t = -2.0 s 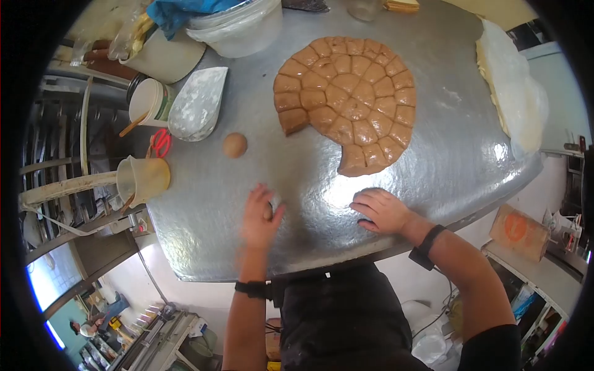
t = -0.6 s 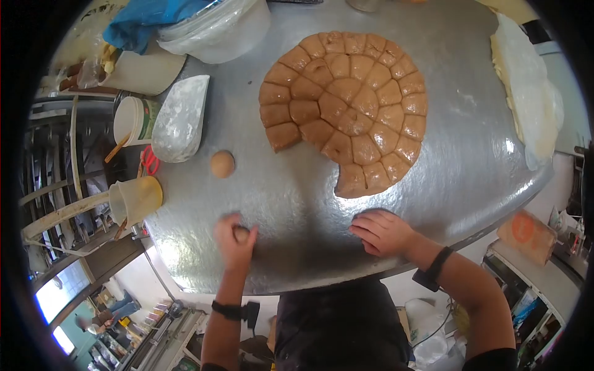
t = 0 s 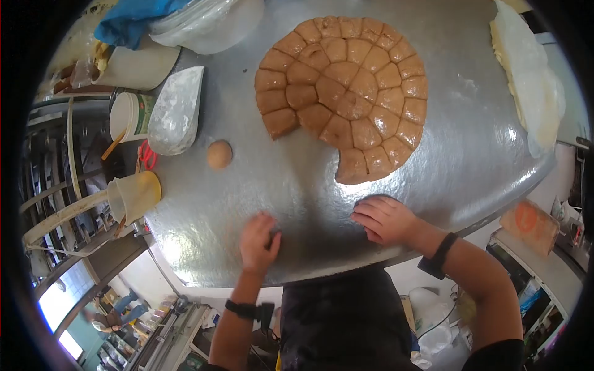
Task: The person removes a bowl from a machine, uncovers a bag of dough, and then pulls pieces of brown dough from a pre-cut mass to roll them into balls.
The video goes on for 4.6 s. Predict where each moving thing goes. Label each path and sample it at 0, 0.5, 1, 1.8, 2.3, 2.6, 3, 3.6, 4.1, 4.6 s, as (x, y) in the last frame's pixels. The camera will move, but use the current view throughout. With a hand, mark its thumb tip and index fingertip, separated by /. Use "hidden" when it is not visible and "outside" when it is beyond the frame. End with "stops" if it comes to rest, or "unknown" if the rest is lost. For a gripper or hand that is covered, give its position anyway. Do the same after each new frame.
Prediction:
small brown dough ball: (266, 240) (264, 227) (263, 212) (274, 227) (195, 180) stops
brown dough piece: (351, 167) (351, 167) (351, 167) (351, 167) (351, 167) (351, 167) (326, 192) (298, 217) (274, 238) (312, 267)
left hand: (274, 237)/(267, 220) (268, 245)/(266, 234) (274, 221)/(265, 205) (282, 242)/(269, 211) (211, 186)/(186, 172) (338, 202)/(326, 175) (327, 202)/(316, 187) (301, 228)/(286, 193) (273, 231)/(263, 215) (323, 281)/(308, 240)
right hand: (369, 229)/(355, 216) (369, 228)/(355, 217) (368, 226)/(355, 215) (369, 228)/(356, 216) (369, 229)/(356, 217) (369, 231)/(356, 217) (369, 228)/(357, 216) (369, 228)/(357, 217) (369, 228)/(356, 216) (338, 270)/(331, 237)

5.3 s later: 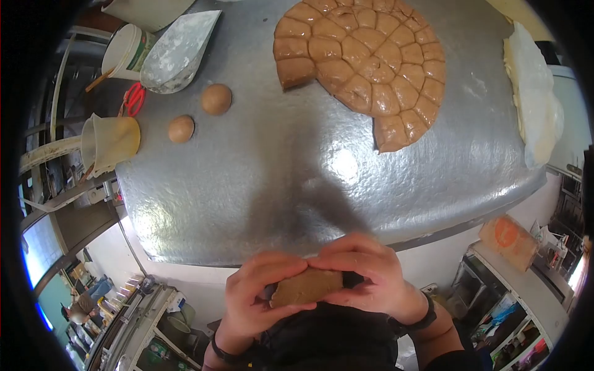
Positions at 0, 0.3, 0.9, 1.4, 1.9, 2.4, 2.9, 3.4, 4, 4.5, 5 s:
brown dough piece: (306, 288) (301, 299) (254, 216) (225, 201) (232, 180) (261, 191) (294, 203) (325, 185) hidden hidden (315, 180)
left hand: (315, 303)/(300, 267) (305, 299)/(293, 278) (267, 238)/(236, 191) (241, 181)/(237, 154) (233, 179)/(221, 158) (294, 188)/(298, 169) (293, 198)/(282, 166) (191, 189)/(168, 173) stops
right hand: (316, 299)/(312, 259) (312, 300)/(314, 282) (381, 195)/(382, 171) (381, 197)/(380, 175) (382, 198)/(379, 177) (380, 200)/(377, 180) (375, 193)/(376, 178) (298, 207)/(294, 193) (293, 219)/(293, 212) (334, 212)/(338, 205) (302, 189)/(308, 179)

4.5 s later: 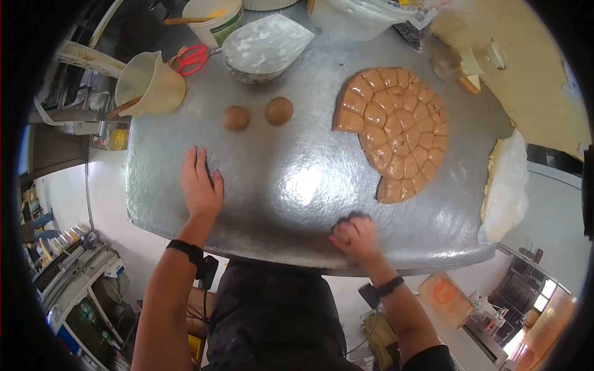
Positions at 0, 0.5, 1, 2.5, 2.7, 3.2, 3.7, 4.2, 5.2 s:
brown dough piece: hidden (325, 205) (327, 218) (337, 213) (335, 182) (341, 182) (348, 183) (344, 183) (252, 147)
right hand: (330, 234)/(336, 229) (316, 209)/(326, 204) (312, 219)/(319, 217) (321, 208)/(327, 196) (319, 188)/(327, 169) (310, 205)/(310, 190) (324, 190)/(330, 177) (320, 184)/(352, 158) (354, 203)/(372, 189)

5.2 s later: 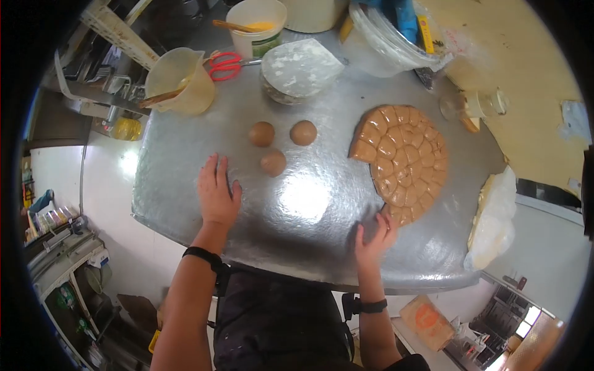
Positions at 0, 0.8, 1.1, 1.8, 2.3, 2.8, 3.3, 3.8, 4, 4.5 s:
brown dough piece: (396, 215) (382, 225) (376, 232) (371, 219) (357, 264) (377, 321) (349, 317) (247, 260) (248, 272) (305, 235)
brown dough piece: (413, 211) (399, 219) (396, 222) (388, 217) (364, 274) (388, 318) (370, 313) (406, 250) (397, 219) (399, 220)
left hand: (233, 183)/(223, 158) (231, 181)/(223, 156) (232, 182)/(224, 157) (232, 182)/(225, 157) (328, 250)/(324, 244) (388, 317)/(386, 303) (357, 296)/(356, 288) (230, 233)/(249, 237) (238, 256)/(245, 248) (302, 247)/(303, 214)
right hand: (359, 225)/(377, 214) (365, 242)/(369, 238) (356, 250)/(359, 246) (386, 218)/(392, 216) (367, 273)/(364, 266) (405, 313)/(398, 295) (400, 300)/(387, 293) (417, 242)/(410, 237) (396, 220)/(404, 213) (392, 245)/(409, 243)

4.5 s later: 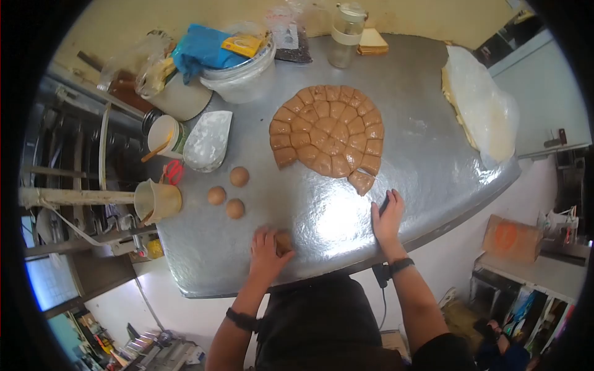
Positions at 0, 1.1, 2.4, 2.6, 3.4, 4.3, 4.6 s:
brown dough piece: (281, 243) (280, 219) (303, 223) (303, 223) (303, 223) hidden hidden
left hand: (288, 253)/(272, 229) (289, 233)/(288, 205) (404, 262)/(411, 260) (391, 246)/(400, 236) (382, 232)/(394, 210) (281, 238)/(290, 223) (302, 235)/(308, 221)

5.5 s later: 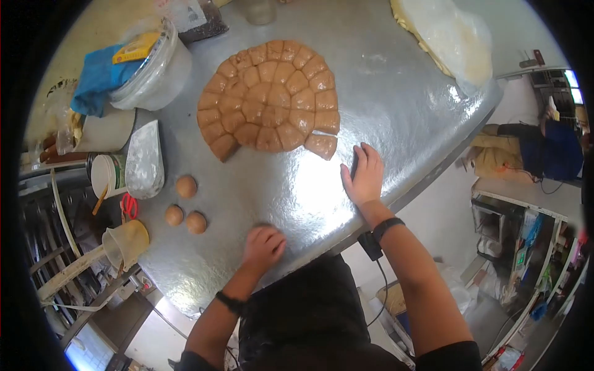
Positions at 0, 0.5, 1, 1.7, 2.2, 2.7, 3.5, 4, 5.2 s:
brown dough piece: (265, 234) hidden hidden hidden hidden hidden (237, 220) (261, 223) (239, 237)
left hand: (283, 239)/(281, 232) (257, 247)/(250, 237) (252, 237)/(244, 225) (258, 242)/(259, 229) unknown

